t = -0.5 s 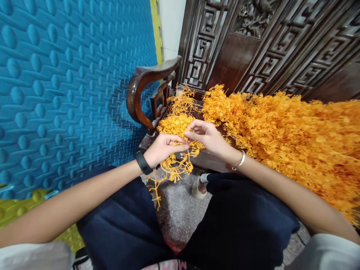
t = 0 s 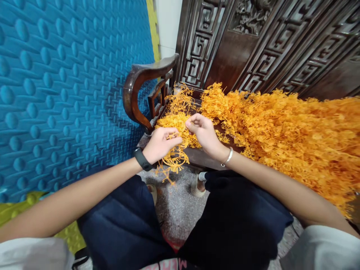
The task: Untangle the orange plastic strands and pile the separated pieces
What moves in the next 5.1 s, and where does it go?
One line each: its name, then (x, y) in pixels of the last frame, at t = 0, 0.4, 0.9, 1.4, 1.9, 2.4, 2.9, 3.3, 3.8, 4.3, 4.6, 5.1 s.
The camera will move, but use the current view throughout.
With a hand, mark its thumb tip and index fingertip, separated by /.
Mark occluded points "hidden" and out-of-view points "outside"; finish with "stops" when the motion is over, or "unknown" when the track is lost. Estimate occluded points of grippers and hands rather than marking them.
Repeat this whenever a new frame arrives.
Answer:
tangled orange plastic sprig: (173, 160) (186, 187) (186, 179) (171, 146) (166, 143) (170, 132) (185, 149) (176, 145) (171, 157) (183, 159) (180, 157) (176, 202)
left hand: (182, 139)/(178, 143) (197, 172)/(192, 178) (197, 164)/(192, 170) (178, 125)/(176, 129) (173, 122)/(171, 123) (151, 102)/(160, 114) (162, 109)/(167, 107) (184, 139)/(182, 138) (183, 138)/(183, 145) (181, 128)/(182, 132) (185, 132)/(182, 136) (198, 186)/(193, 193)
right hand: (183, 124)/(187, 127) (219, 112)/(220, 113) (205, 139)/(205, 140) (193, 123)/(201, 127) (172, 141)/(172, 129) (191, 123)/(184, 112) (189, 134)/(183, 136) (184, 131)/(182, 129) (182, 129)/(188, 121) (185, 118)/(193, 113) (189, 112)/(195, 106) (202, 125)/(204, 123)

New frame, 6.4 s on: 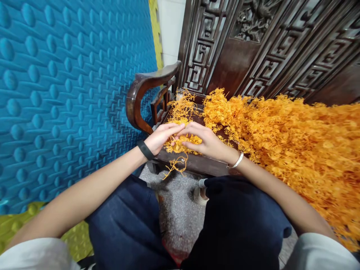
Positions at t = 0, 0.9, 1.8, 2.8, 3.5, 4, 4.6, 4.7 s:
tangled orange plastic sprig: (176, 152) (173, 162) (176, 162) (177, 165) (164, 184) (165, 183) (163, 177) (165, 175)
left hand: (187, 125)/(183, 134) (188, 136)/(184, 146) (189, 135)/(185, 143) (185, 132)/(181, 142) (177, 157)/(180, 164) (182, 155)/(181, 166) (186, 154)/(179, 165) (185, 150)/(179, 162)
right hand: (184, 143)/(177, 139) (191, 131)/(194, 127) (187, 132)/(192, 127) (212, 111)/(214, 103) (206, 140)/(200, 140) (199, 138)/(196, 139) (182, 149)/(183, 148) (182, 146)/(183, 144)

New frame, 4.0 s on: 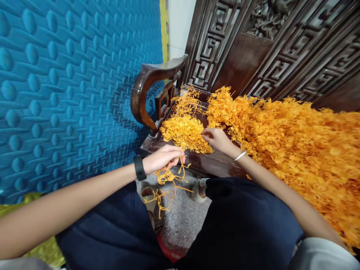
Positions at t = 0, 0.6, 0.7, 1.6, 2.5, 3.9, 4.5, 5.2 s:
tangled orange plastic sprig: (168, 180) (166, 174) (168, 172) (179, 170) (177, 180) (174, 161) (170, 166) (158, 143)
left hand: (186, 152)/(184, 164) (190, 152)/(182, 163) (190, 148)/(183, 160) (192, 138)/(188, 149) (190, 148)/(185, 159) (194, 144)/(192, 145) (189, 140)/(185, 146) (189, 145)/(187, 150)
right hand: (202, 136)/(199, 137) (186, 147)/(187, 146) (186, 143)/(188, 142) (195, 131)/(191, 132) (193, 142)/(187, 142) (195, 138)/(193, 131) (195, 141)/(191, 135) (197, 140)/(197, 137)

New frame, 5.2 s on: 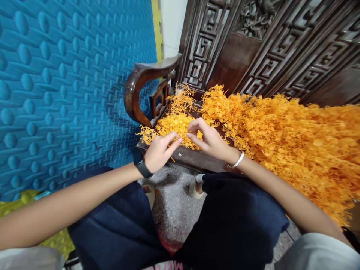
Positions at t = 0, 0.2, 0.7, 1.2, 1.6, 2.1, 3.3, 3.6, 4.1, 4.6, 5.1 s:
tangled orange plastic sprig: (152, 140) (154, 134) (155, 132) (161, 159) (164, 165) (171, 160) (168, 154) (178, 129) (178, 126) (160, 146) (164, 156)
left hand: (182, 141)/(181, 145) (181, 141)/(178, 147) (181, 140)/(178, 149) (179, 143)/(178, 148) (181, 141)/(183, 147) (180, 138)/(184, 141) (179, 128)/(175, 115) (172, 121)/(163, 115) (177, 124)/(174, 117) (175, 124)/(173, 129) (186, 143)/(174, 149)
right hand: (189, 136)/(189, 133) (190, 135)/(189, 134) (196, 126)/(191, 128) (204, 134)/(201, 134) (207, 138)/(205, 140) (206, 139)/(204, 140) (175, 143)/(176, 150) (197, 119)/(192, 123) (191, 124)/(188, 128) (197, 127)/(196, 121) (183, 144)/(180, 139)

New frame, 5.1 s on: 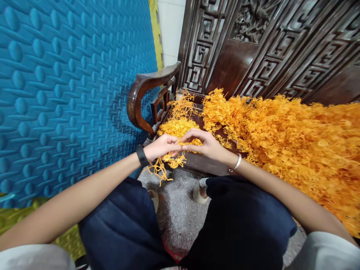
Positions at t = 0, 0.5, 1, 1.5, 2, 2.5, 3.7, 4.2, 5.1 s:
tangled orange plastic sprig: (166, 161) (169, 158) (169, 158) (170, 157) (173, 161) (183, 194) (171, 153) (179, 152) (182, 154)
left hand: (187, 147)/(176, 154) (186, 140)/(180, 146) (183, 141)/(182, 142) (184, 140)/(181, 145) (185, 141)/(185, 147) (197, 171)/(196, 179) (183, 131)/(185, 128) (184, 134)/(182, 130) (190, 140)/(178, 139)
right hand: (184, 149)/(181, 144) (188, 135)/(189, 137) (183, 140)/(185, 134) (181, 139)/(186, 139) (183, 133)/(191, 136) (216, 114)/(219, 118) (204, 136)/(199, 129) (190, 140)/(187, 137) (188, 140)/(187, 134)

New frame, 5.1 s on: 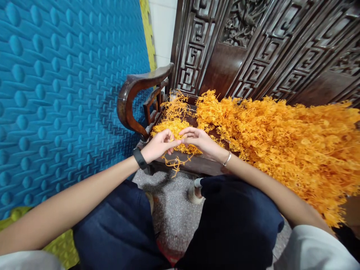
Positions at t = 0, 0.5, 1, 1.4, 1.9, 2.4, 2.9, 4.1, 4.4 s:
tangled orange plastic sprig: (175, 156) (175, 165) (177, 163) (175, 166) (181, 163) (177, 194) (179, 176) (178, 155) (180, 156)
left hand: (183, 142)/(171, 141) (183, 143)/(179, 145) (181, 143)/(181, 147) (182, 141)/(182, 146) (183, 134)/(183, 141) (185, 165)/(184, 171) (182, 155)/(184, 160) (178, 136)/(180, 138) (181, 137)/(181, 144)
right hand: (181, 142)/(180, 135) (182, 141)/(184, 137) (183, 143)/(183, 137) (185, 138)/(191, 129) (187, 130)/(193, 124) (207, 114)/(211, 108) (192, 130)/(193, 129) (181, 138)/(180, 134) (186, 132)/(186, 131)

